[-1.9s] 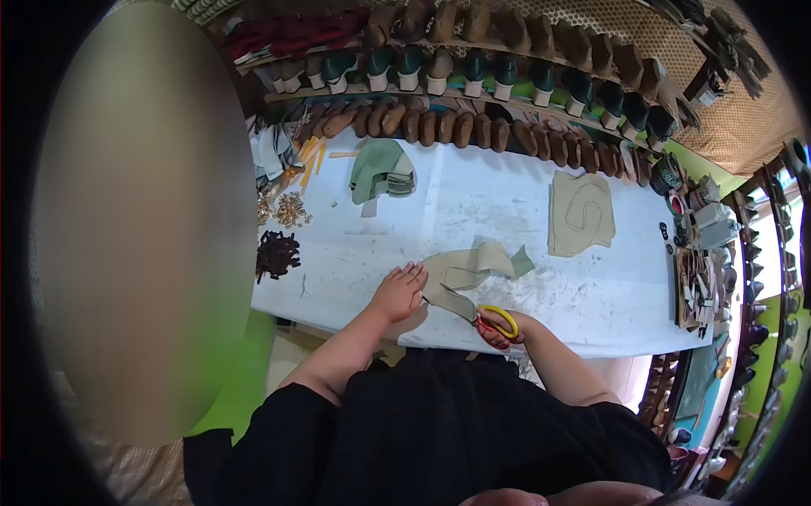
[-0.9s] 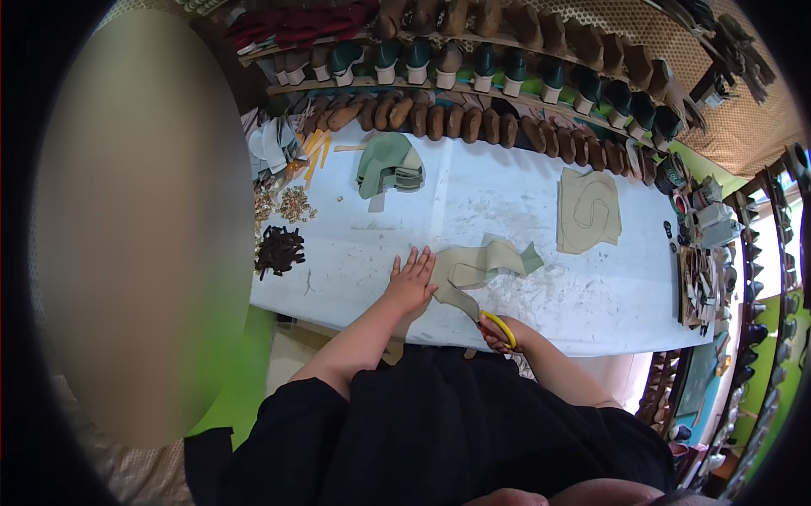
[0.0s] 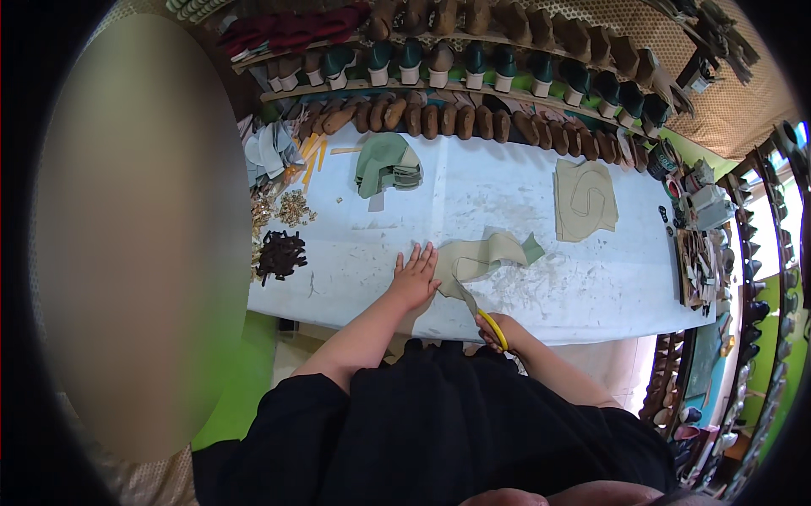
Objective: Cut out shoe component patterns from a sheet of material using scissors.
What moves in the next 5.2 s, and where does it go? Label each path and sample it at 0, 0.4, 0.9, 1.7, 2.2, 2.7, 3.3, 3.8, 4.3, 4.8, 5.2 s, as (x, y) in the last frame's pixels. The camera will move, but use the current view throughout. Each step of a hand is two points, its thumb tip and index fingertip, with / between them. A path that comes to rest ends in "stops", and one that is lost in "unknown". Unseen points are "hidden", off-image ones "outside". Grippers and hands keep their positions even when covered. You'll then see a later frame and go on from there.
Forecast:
scissors with yellow and red handles: (480, 315) (476, 313) (473, 311) (479, 316) (486, 331) (485, 334) (475, 334) stops
curved beige leather piece with green underside: hidden (466, 261) (467, 261) (465, 265) (465, 273) stops
right hand: (475, 315)/(486, 333) (470, 306)/(473, 330) (468, 307)/(471, 330) (475, 307)/(484, 331) (485, 319)/(489, 347) (489, 315)/(487, 346) (470, 327)/(472, 350) (470, 327)/(472, 346) (468, 330)/(472, 349) stops

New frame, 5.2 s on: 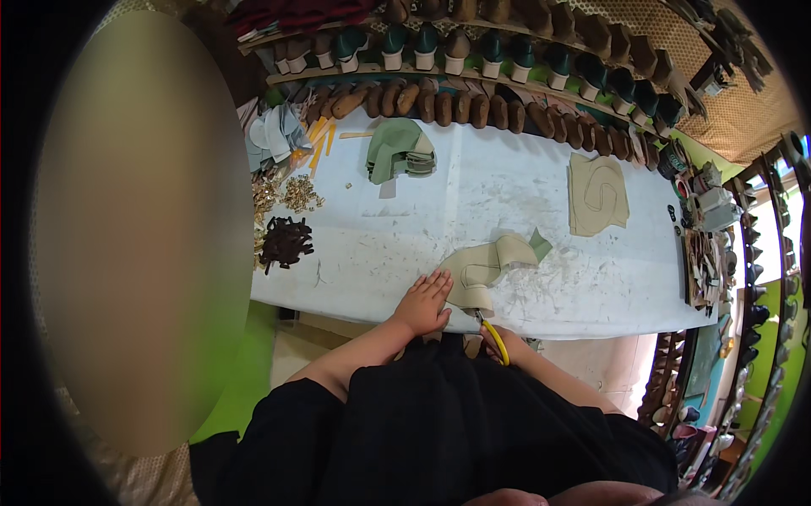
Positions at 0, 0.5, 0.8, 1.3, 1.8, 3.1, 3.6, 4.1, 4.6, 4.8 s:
scissors with yellow and red handles: (485, 326) (486, 325) (485, 324) (482, 321) (480, 322) (569, 299) (611, 276) (591, 266) (546, 276) (529, 287)
curved beige leather piece with green underside: (476, 269) hidden hidden hidden (478, 269) (471, 197) (471, 109) (475, 237) stops
right hand: (480, 326)/(485, 344) (480, 327)/(484, 342) (480, 323)/(482, 341) (475, 316)/(476, 336) (474, 321)/(477, 338) (572, 293)/(581, 317) (614, 275)/(615, 297) (592, 266)/(599, 282) (547, 277)/(552, 294) (524, 293)/(540, 309)

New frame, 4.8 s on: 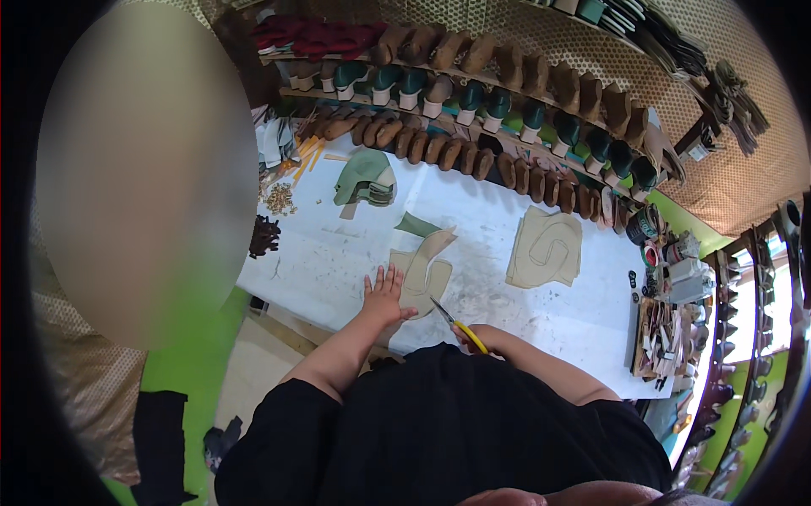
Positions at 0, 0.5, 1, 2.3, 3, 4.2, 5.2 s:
scissors with yellow and red handles: (457, 325) (455, 330) (454, 329) (440, 315) stops
left hand: (414, 307)/(400, 272) (417, 289)/(422, 285) (413, 290)/(414, 289) (405, 319)/(397, 287) unknown
right hand: (451, 329)/(466, 348) (450, 334)/(466, 357) (448, 336)/(464, 356) (436, 326)/(461, 328) (439, 324)/(458, 307) (446, 322)/(460, 308) (437, 308)/(453, 330)

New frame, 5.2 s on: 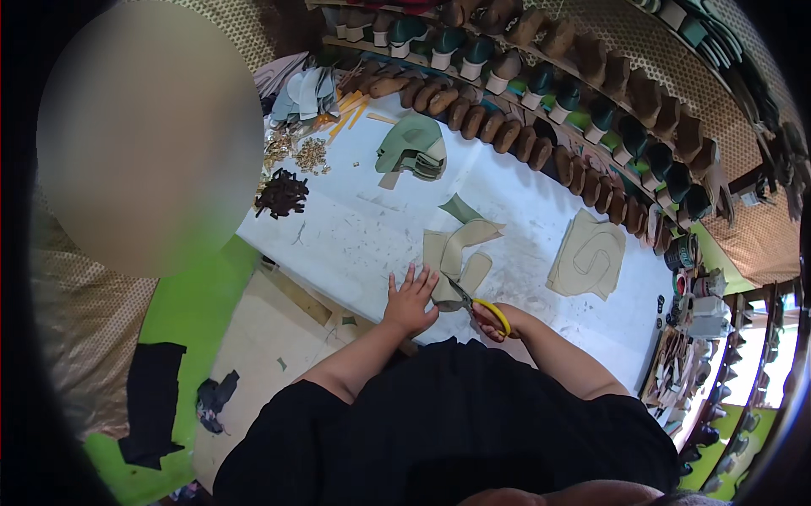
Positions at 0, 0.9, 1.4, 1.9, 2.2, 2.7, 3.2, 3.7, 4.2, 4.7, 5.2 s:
scissors with yellow and red handles: (471, 305) (468, 304) (470, 304) (469, 303) (464, 305) (466, 306) (455, 312) (451, 314) (448, 315) (464, 316) (502, 324)
curved beige leather piece with green underside: (452, 256) (452, 257) (452, 257) (451, 257) (451, 257) (451, 256) (446, 257) (446, 257) (435, 250) (402, 242) (407, 241)
right hand: (473, 303)/(484, 327) (463, 307)/(479, 327) (465, 307)/(481, 324) (465, 307)/(479, 326) (458, 310)/(472, 329) (466, 298)/(473, 325) (457, 308)/(463, 333) (451, 313)/(459, 340) (449, 314)/(455, 340) (463, 316)/(470, 344) (498, 324)/(499, 344)

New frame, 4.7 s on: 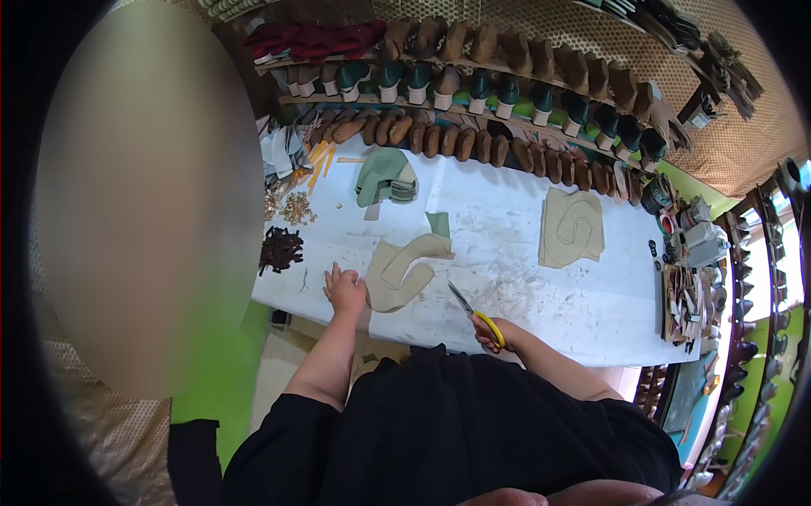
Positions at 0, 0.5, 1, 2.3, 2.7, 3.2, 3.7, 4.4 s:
scissors with yellow and red handles: (473, 314) (510, 311) (555, 299) (557, 316) (532, 306) (474, 304) (482, 308) (478, 329)
curved beige leather piece with green underside: (399, 266) (403, 263) (404, 256) (425, 254) (423, 256) (425, 256) (426, 256) (430, 265)
left hand: (361, 282)/(356, 277) (380, 266)/(367, 250) (380, 256)/(371, 244) (444, 290)/(449, 258) (393, 311)/(398, 291) (401, 309)/(403, 294) (407, 300)/(406, 297) (411, 309)/(410, 304)
right hand: (472, 314)/(486, 337) (506, 311)/(513, 331) (554, 298)/(551, 320) (555, 316)/(555, 335) (532, 306)/(528, 327) (466, 310)/(488, 329) (473, 317)/(496, 327) (481, 323)/(475, 351)

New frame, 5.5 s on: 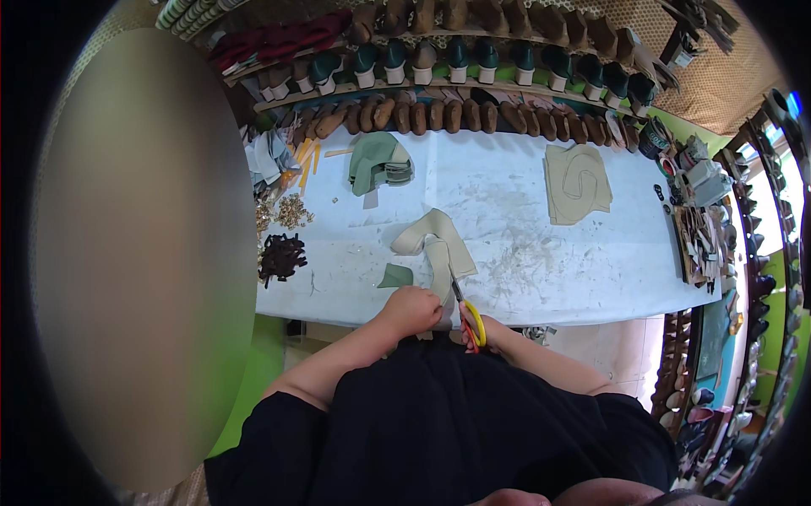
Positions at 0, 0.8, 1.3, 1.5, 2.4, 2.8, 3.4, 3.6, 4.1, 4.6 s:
left hand: (439, 308)/(430, 308) (442, 307)/(443, 273) unknown
right hand: (460, 301)/(461, 330) (463, 303)/(464, 333) (464, 302)/(468, 330) (465, 301)/(469, 329) (470, 306)/(479, 329) (471, 307)/(480, 330) (468, 304)/(481, 328) (470, 301)/(482, 327) (469, 301)/(486, 328) (469, 304)/(488, 324)

